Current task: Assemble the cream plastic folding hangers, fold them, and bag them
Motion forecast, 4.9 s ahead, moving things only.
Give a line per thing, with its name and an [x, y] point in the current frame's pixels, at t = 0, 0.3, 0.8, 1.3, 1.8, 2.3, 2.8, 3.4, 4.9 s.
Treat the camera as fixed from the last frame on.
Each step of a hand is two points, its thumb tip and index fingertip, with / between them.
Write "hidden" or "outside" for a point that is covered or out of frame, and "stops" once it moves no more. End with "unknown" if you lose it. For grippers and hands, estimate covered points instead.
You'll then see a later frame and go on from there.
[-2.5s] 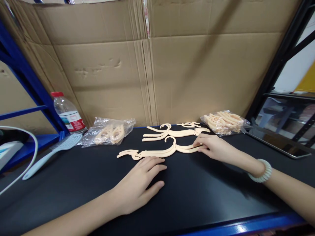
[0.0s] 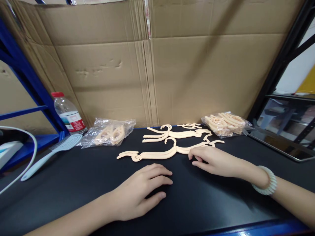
cream hanger end piece: [188, 127] [188, 127] [188, 127] [188, 127] [188, 127] [188, 127] [188, 127] [187, 124] [136, 161]
left hand: [163, 194]/[177, 187] [164, 194]/[177, 187] [163, 194]/[177, 187] [163, 195]/[176, 188] [163, 194]/[175, 187] [162, 194]/[174, 188] [160, 190]/[171, 189] [160, 190]/[171, 191] [159, 163]/[156, 163]
right hand: [195, 162]/[192, 162] [195, 163]/[192, 162] [195, 163]/[192, 162] [195, 163]/[192, 163] [194, 163]/[192, 162] [194, 148]/[192, 150] [195, 122]/[195, 121] [191, 121]/[192, 122] [180, 136]/[181, 137]

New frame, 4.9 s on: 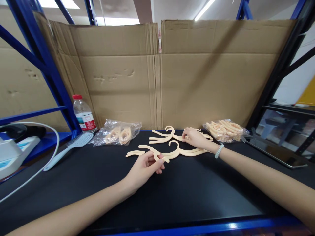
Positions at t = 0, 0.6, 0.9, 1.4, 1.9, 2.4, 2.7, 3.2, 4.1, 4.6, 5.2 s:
cream plastic folding hanger: [173, 136] [187, 128] [196, 138] [198, 146] [197, 149] [196, 150] [194, 152] [191, 148] [189, 137] [181, 152] [180, 151]
cream hanger end piece: [154, 152] [134, 145] [140, 140] [147, 141] [148, 143] [146, 144] [145, 144] [143, 144] [143, 151] [142, 156] [144, 156]
left hand: [167, 159]/[164, 160] [155, 147]/[154, 147] [154, 147]/[152, 149] [155, 150]/[152, 151] [158, 153]/[153, 155] [157, 160]/[150, 156] [157, 160]/[149, 156] [157, 155]/[148, 155] [167, 188]/[181, 188] [168, 188]/[182, 180] [170, 188]/[178, 174]
right hand: [184, 139]/[184, 140] [197, 137]/[193, 136] [202, 147]/[198, 146] [205, 149]/[200, 148] [205, 151]/[200, 150] [204, 152]/[200, 151] [204, 153]/[199, 152] [202, 154]/[198, 152] [198, 150]/[196, 149] [195, 159]/[194, 161] [197, 157]/[192, 153]

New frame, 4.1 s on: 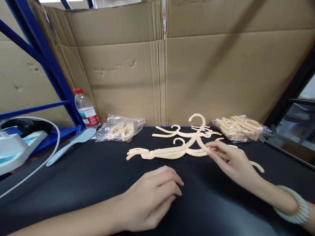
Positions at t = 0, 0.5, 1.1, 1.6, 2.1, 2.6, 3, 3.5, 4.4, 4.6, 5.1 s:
cream plastic folding hanger: [197, 135] [187, 152] [187, 151] stops
cream hanger end piece: [141, 153] [138, 159] [140, 159] [140, 155] [142, 153] [142, 153] [143, 153] [143, 153] [142, 162] [141, 160] [136, 150]
left hand: [171, 197]/[188, 199] [172, 195]/[188, 187] [174, 195]/[184, 178] [174, 192]/[182, 175] [171, 187]/[178, 171] [154, 158]/[161, 147] [151, 155]/[159, 146] [147, 156]/[155, 143] [140, 159]/[140, 161] [139, 154]/[140, 157] [159, 166]/[166, 161]
right hand: [209, 152]/[205, 150] [204, 161]/[202, 163] [206, 159]/[199, 153] [207, 155]/[198, 151] [207, 156]/[197, 152] [207, 156]/[197, 150] [208, 154]/[198, 150] [208, 154]/[198, 150] [208, 154]/[198, 150] [207, 154]/[198, 151] [205, 161]/[196, 152]

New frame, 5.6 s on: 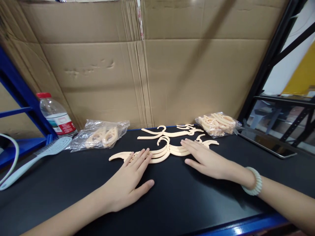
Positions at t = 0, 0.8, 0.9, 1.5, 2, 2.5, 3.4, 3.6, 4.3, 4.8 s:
cream hanger end piece: [186, 128] [186, 128] [186, 128] [186, 128] [186, 128] [186, 128] [184, 128] [185, 128] [162, 141] [140, 158]
left hand: [151, 182]/[154, 154] [152, 180]/[154, 153] [152, 179]/[154, 152] [155, 196]/[172, 183] [155, 195]/[172, 183] [155, 196]/[171, 184] [153, 199]/[170, 187] [153, 199]/[170, 185] [152, 172]/[156, 155] [152, 166]/[152, 170]
right hand: [188, 161]/[183, 143] [204, 147]/[195, 146] [204, 147]/[195, 146] [190, 168]/[184, 171] [190, 167]/[184, 170] [189, 167]/[184, 171] [188, 126]/[186, 127] [186, 128]/[185, 129] [161, 134]/[162, 136] [160, 138]/[160, 137]

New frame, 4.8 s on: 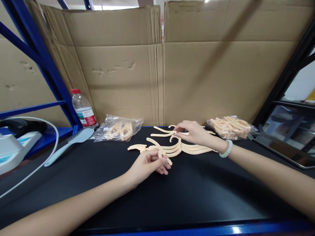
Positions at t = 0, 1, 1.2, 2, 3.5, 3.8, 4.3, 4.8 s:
cream plastic folding hanger: [174, 133] [191, 114] [190, 124] [197, 139] [194, 137] [193, 130] [185, 138] [183, 149]
cream hanger end piece: [160, 150] [136, 138] [138, 138] [145, 139] [139, 144] [138, 146] [144, 156] [142, 155]
left hand: [170, 158]/[169, 163] [153, 141]/[151, 141] [151, 140]/[149, 140] [157, 147]/[152, 147] [154, 150]/[147, 148] [155, 147]/[147, 147] [175, 195]/[185, 196] [173, 190]/[182, 173]
right hand: [175, 135]/[175, 134] [197, 126]/[200, 125] [203, 133]/[199, 131] [208, 143]/[202, 141] [206, 148]/[200, 144] [206, 144]/[201, 142] [200, 148]/[196, 149] [201, 155]/[198, 158]

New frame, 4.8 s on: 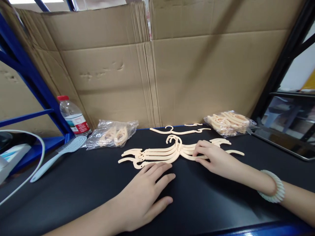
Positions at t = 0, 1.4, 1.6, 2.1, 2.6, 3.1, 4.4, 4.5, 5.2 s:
left hand: [169, 199]/[179, 179] [166, 196]/[183, 185] [167, 195]/[182, 185] [166, 196]/[180, 184] [166, 196]/[180, 184] [166, 197]/[181, 185] [164, 194]/[178, 190] stops
right hand: [199, 157]/[196, 160] [195, 174]/[186, 171] [194, 175]/[185, 170] [194, 175]/[185, 171] [194, 174]/[185, 171] [194, 174]/[185, 171] [197, 122]/[193, 122] [196, 120]/[193, 120] [189, 127]/[188, 123]

